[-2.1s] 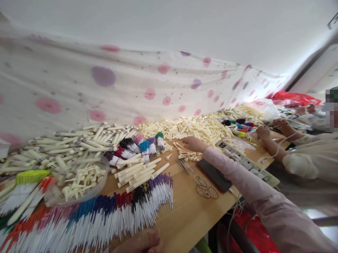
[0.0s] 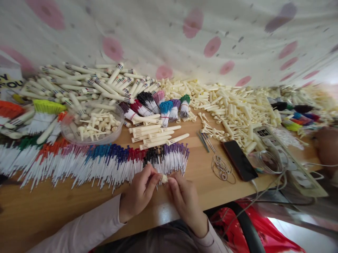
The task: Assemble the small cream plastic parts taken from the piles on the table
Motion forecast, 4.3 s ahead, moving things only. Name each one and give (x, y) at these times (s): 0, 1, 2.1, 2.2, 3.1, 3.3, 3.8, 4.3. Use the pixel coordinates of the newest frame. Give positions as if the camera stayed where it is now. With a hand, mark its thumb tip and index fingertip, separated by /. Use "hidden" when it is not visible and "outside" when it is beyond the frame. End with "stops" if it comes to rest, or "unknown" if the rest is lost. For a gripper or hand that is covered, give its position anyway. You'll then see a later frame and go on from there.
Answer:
cream plastic stem with flared head: (165, 179) (164, 179) (162, 177) (165, 176) (169, 186) (167, 185) (169, 181) (167, 184)
left hand: (159, 173)/(156, 182) (159, 173)/(156, 183) (158, 173)/(159, 178) (160, 174)/(162, 176) (167, 180)/(158, 195) (166, 180)/(158, 194) (164, 177)/(163, 182) (165, 178)/(160, 185)
right hand: (170, 179)/(169, 190) (168, 180)/(169, 196) (165, 176)/(167, 192) (167, 177)/(168, 191) (172, 190)/(174, 204) (172, 189)/(174, 203) (172, 185)/(173, 196) (168, 189)/(167, 196)

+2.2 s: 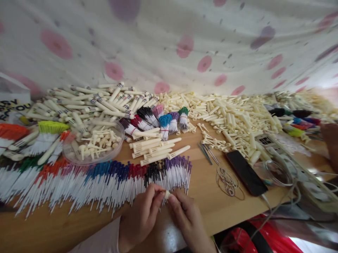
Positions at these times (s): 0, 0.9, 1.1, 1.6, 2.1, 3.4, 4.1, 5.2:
cream plastic stem with flared head: (167, 195) (172, 207) (170, 207) (172, 200) (170, 205) (168, 232) (175, 224) hidden
left hand: (162, 193)/(164, 196) (169, 201)/(161, 219) (168, 201)/(161, 218) (166, 197)/(165, 203) (167, 199)/(162, 206) (177, 223)/(165, 248) (179, 212)/(172, 239) (167, 199)/(150, 232)
right hand: (169, 197)/(171, 213) (175, 212)/(178, 229) (175, 211)/(178, 227) (175, 205)/(177, 219) (171, 211)/(170, 219) (177, 221)/(186, 238) (179, 208)/(192, 228) (221, 131)/(221, 135)

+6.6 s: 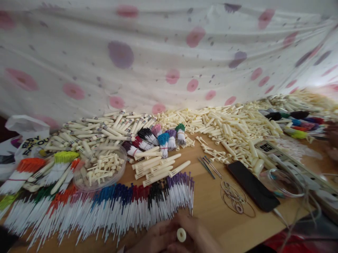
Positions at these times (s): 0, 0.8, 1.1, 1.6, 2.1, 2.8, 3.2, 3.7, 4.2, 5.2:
cream plastic stem with flared head: (181, 235) (185, 217) (185, 220) (183, 221) (184, 219) (181, 220) (180, 222) (180, 227) (181, 225) (185, 252)
left hand: (180, 237)/(190, 241) (167, 210)/(164, 217) (180, 221)/(178, 225) (180, 216)/(176, 222) (177, 213)/(173, 219) (176, 214)/(172, 220) (178, 218)/(174, 222) (179, 224)/(174, 228) (183, 225)/(183, 235) outside
right hand: (170, 246)/(171, 238) (186, 222)/(182, 217) (185, 224)/(183, 219) (185, 220)/(181, 237) (182, 225)/(181, 220) (184, 221)/(181, 223) (181, 227)/(180, 236) (185, 226)/(186, 248) (184, 232)/(180, 239) (187, 247)/outside

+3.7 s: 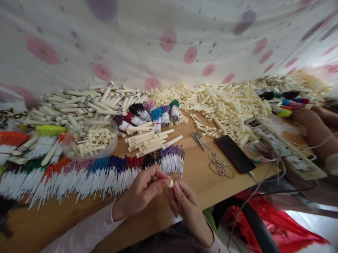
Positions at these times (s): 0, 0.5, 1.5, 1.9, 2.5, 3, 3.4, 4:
cream plastic stem with flared head: (171, 183) (171, 183) (174, 201) (174, 192) (173, 199) (175, 196) (175, 195) (192, 164)
left hand: (169, 180)/(165, 185) (173, 182)/(173, 190) (175, 205)/(171, 218) (171, 194)/(168, 205) (172, 201)/(165, 218) (175, 200)/(170, 213) (168, 195)/(160, 210) (165, 169)/(169, 188)
right hand: (175, 182)/(175, 198) (174, 187)/(170, 193) (175, 198)/(184, 211) (176, 186)/(183, 201) (174, 195)/(183, 211) (178, 196)/(184, 208) (178, 193)/(184, 208) (198, 164)/(206, 177)

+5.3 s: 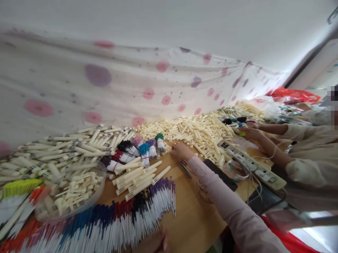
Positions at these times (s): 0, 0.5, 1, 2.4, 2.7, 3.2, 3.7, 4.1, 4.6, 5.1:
cream plastic stem with flared head: hidden hidden hidden (176, 228) (171, 227) (168, 233) (167, 233) (169, 233) (165, 232) (163, 230)
right hand: (171, 152)/(171, 149) (169, 152)/(170, 148) (173, 151)/(175, 151) (171, 229)/(177, 231) (167, 229)/(170, 231) (170, 230)/(176, 245) (169, 229)/(170, 238) (163, 236)/(167, 238) (163, 236)/(167, 252) (162, 235)/(163, 245)

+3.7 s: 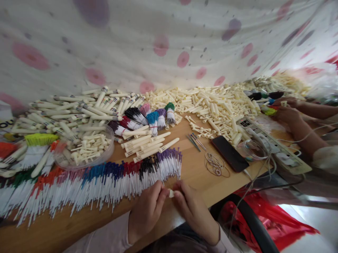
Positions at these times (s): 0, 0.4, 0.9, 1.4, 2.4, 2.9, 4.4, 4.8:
cream plastic stem with flared head: (172, 193) (173, 194) (170, 192) (168, 190) (167, 191) (171, 187) (166, 183) (172, 200)
left hand: (167, 189)/(165, 199) (166, 187)/(164, 197) (165, 182)/(162, 194) (164, 183)/(161, 194) (163, 186)/(162, 196) (167, 184)/(165, 189) (170, 184)/(175, 184) (174, 204)/(171, 198)
right hand: (174, 191)/(174, 197) (169, 195)/(172, 197) (168, 195)/(170, 206) (167, 194)/(167, 200) (168, 191)/(167, 202) (174, 191)/(171, 192) (171, 191)/(163, 186) (174, 197)/(175, 206)

